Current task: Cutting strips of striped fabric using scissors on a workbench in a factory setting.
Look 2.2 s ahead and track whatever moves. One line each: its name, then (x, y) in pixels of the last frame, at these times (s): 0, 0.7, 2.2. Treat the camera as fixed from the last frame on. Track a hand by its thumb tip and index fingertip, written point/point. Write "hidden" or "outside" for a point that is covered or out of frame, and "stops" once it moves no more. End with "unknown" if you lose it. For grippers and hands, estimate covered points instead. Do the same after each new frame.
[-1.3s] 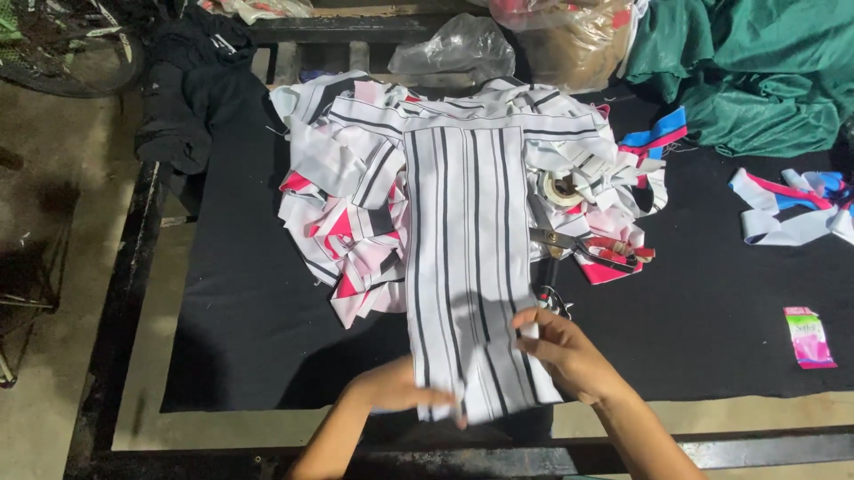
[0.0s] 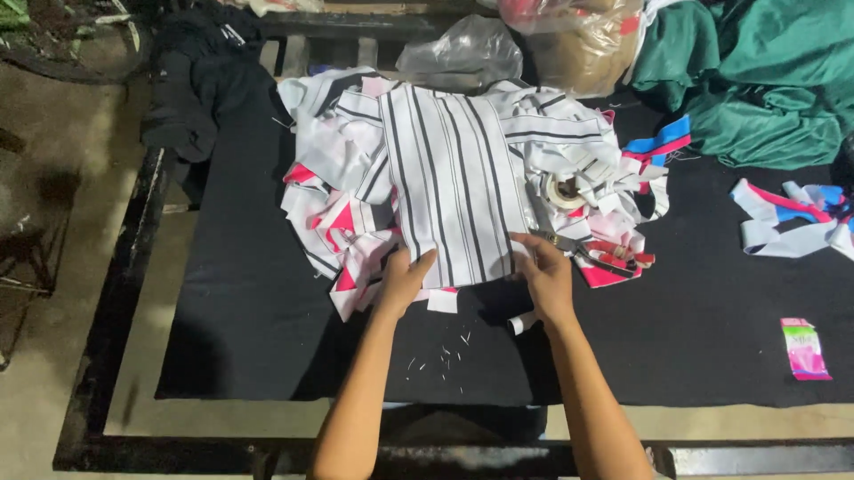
left hand: (433, 249)/(424, 266) (448, 266)/(433, 241) (440, 245)/(436, 245)
right hand: (514, 254)/(513, 238) (520, 252)/(518, 230) (558, 269)/(583, 251)

